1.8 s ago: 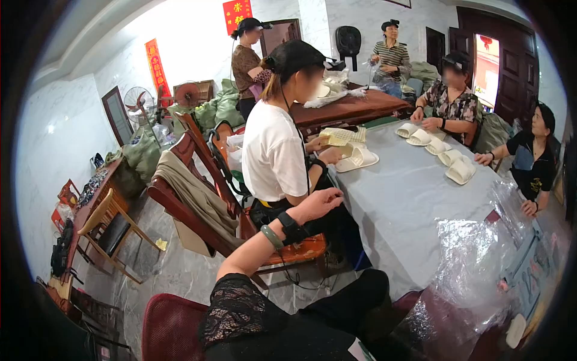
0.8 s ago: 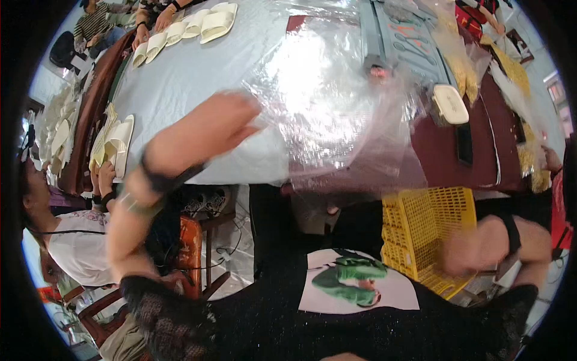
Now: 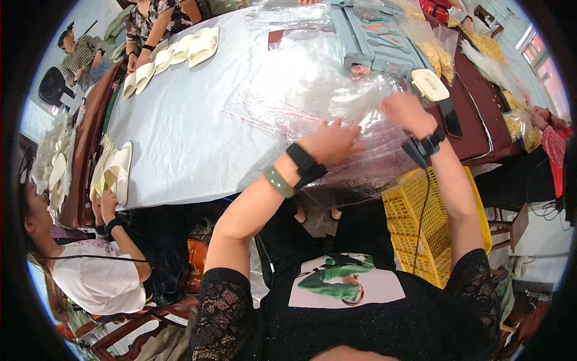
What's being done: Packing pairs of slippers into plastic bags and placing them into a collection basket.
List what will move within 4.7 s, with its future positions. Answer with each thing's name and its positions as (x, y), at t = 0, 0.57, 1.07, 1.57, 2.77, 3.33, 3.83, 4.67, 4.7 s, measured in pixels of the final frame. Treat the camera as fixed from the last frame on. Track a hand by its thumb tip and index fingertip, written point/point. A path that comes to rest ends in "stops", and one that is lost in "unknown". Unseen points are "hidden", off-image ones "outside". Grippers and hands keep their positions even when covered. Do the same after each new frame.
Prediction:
small pink and white roll: (361, 69) (408, 85) (468, 127) (373, 126) (467, 124) stops
left hand: (362, 151)/(364, 127) (360, 122)/(359, 105) (383, 134)/(377, 112) (357, 159)/(360, 136) (378, 116)/(369, 87) unknown
right hand: (384, 112)/(386, 106) (410, 89)/(406, 87) (465, 129)/(459, 120) (380, 132)/(382, 124) (376, 102)/(376, 90) (368, 108)/(368, 89) (356, 136)/(349, 107) (370, 125)/(364, 124) (371, 126)/(365, 125)

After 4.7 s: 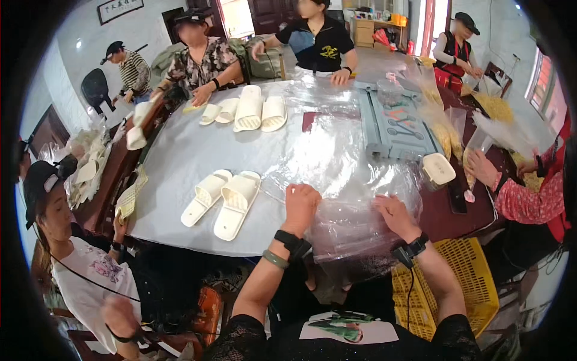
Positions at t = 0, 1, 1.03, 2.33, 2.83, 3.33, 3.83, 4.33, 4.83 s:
pair of cream slippers: (223, 200) (223, 200) (223, 200) (233, 189) (235, 186) (229, 181) (270, 234) (271, 222) (253, 241)
left hand: (314, 196)/(317, 196) (240, 197)/(237, 198) (235, 201)/(232, 201) (230, 188)/(218, 197) (232, 182)/(218, 193) (230, 169)/(220, 179) (266, 228)/(261, 220) (275, 218)/(267, 222) (245, 240)/(248, 235)
right hand: (379, 204)/(374, 203) (363, 200)/(364, 199) (360, 202)/(363, 200) (363, 181)/(365, 187) (339, 204)/(340, 201) (338, 209)/(338, 206) (308, 249)/(302, 205) (292, 228)/(290, 201) (356, 204)/(354, 195)

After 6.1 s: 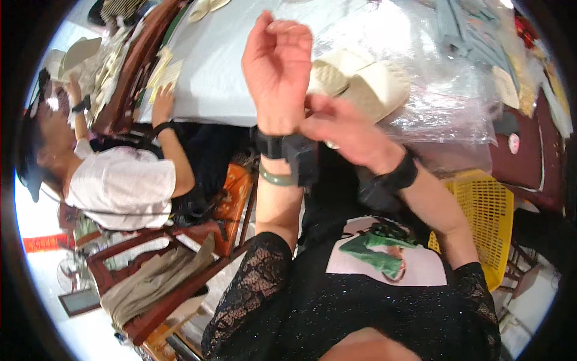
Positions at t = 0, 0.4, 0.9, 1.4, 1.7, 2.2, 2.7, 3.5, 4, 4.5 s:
pair of cream slippers: (356, 86) (356, 86) (338, 83) (340, 95) (350, 91) (310, 101) (319, 94) (319, 93) (310, 65) (421, 97)
clear plastic bag: hidden hidden hidden (442, 101) (419, 91) (402, 82) (411, 68) (420, 68) (429, 55) (416, 41)
left hand: (262, 21)/(265, 18) (320, 36)/(320, 31) (327, 63)/(321, 70) (332, 91)/(333, 83) (347, 85)/(346, 71) (311, 97)/(303, 97) (318, 96)/(314, 93) (319, 95)/(314, 93) (309, 61)/(302, 68) (402, 98)/(420, 79)
right hand: (306, 118)/(286, 110) (291, 137)/(282, 141) (401, 89)/(406, 84) (417, 104)/(417, 104) (430, 92)/(425, 87) (417, 87)/(414, 84) (425, 89)/(430, 92) (434, 80)/(434, 84) (469, 69)/(469, 72) (451, 51)/(452, 53)

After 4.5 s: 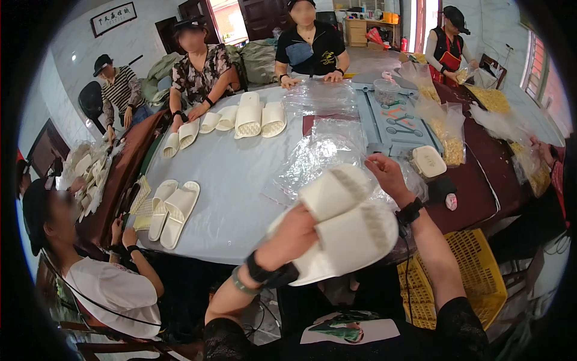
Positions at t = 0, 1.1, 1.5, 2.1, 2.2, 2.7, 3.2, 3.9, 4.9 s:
pair of cream slippers: (335, 227) (344, 192) (325, 187) (295, 180) (297, 180) (309, 175) (319, 189) (323, 210) (323, 210)
clear plastic bag: (338, 167) (341, 185) (329, 188) (301, 186) (303, 184) (314, 183) (325, 198) (331, 215) (334, 208)
left hand: (328, 227)/(338, 208) (349, 192)/(341, 192) (317, 186)/(312, 191) (290, 171)/(288, 179) (289, 171)/(289, 176) (298, 165)/(296, 169) (318, 181)/(321, 171) (299, 263)/(294, 254) (343, 238)/(330, 203)
right hand: (367, 163)/(369, 163) (347, 222)/(339, 215) (322, 243)/(309, 237) (320, 226)/(341, 191) (321, 218)/(339, 191) (333, 235)/(337, 234) (350, 237)/(350, 244) (389, 219)/(384, 209) (389, 187)/(378, 182)

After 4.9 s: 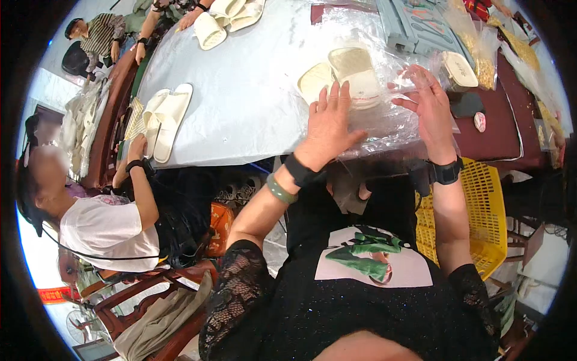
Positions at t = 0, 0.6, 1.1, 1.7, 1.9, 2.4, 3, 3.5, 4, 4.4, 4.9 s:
pair of cream slippers: (341, 79) (341, 79) (326, 71) (329, 88) (317, 88) (322, 123) (324, 117) (309, 112) (321, 112) (324, 126) (333, 112)
clear plastic bag: (350, 90) (338, 88) (333, 74) (324, 95) (308, 95) (326, 127) (331, 121) (317, 116) (330, 114) (331, 129) (341, 116)
left hand: (360, 130)/(345, 85) (305, 121)/(310, 119) (275, 77)/(295, 68) (324, 120)/(333, 109) (332, 139)/(342, 134) (352, 182)/(364, 173) (353, 184)/(364, 171) (330, 166)/(339, 159) (312, 174)/(306, 157) (320, 167)/(308, 157) (331, 186)/(335, 157)
right hand: (420, 73)/(406, 67) (395, 119)/(383, 87) (407, 66)/(394, 62) (362, 131)/(358, 119) (326, 95)/(339, 86) (339, 119)/(340, 113) (321, 136)/(321, 90) (350, 120)/(361, 85) (369, 128)/(376, 103) (370, 152)/(374, 132) (395, 159)/(396, 135)

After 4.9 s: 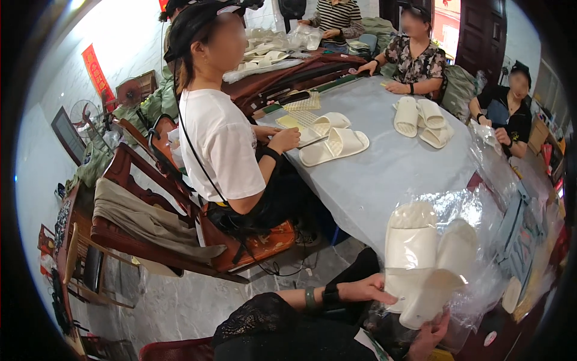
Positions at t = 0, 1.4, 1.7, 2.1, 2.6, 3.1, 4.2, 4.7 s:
pair of cream slippers: (428, 262) outside outside (391, 358) outside (413, 359) stops
clear plastic bag: (428, 267) outside outside (389, 359) outside (413, 359) stops
left hand: (393, 302)/(409, 288) (397, 350)/(395, 348) (390, 358)/(394, 357) (392, 359)/(396, 358) (387, 353)/(394, 354) (385, 351)/(392, 351) (351, 177)/(346, 168) (346, 182)/(341, 170)
right hand: (430, 319)/(442, 306) outside outside outside outside outside (400, 333)/(405, 323) unknown

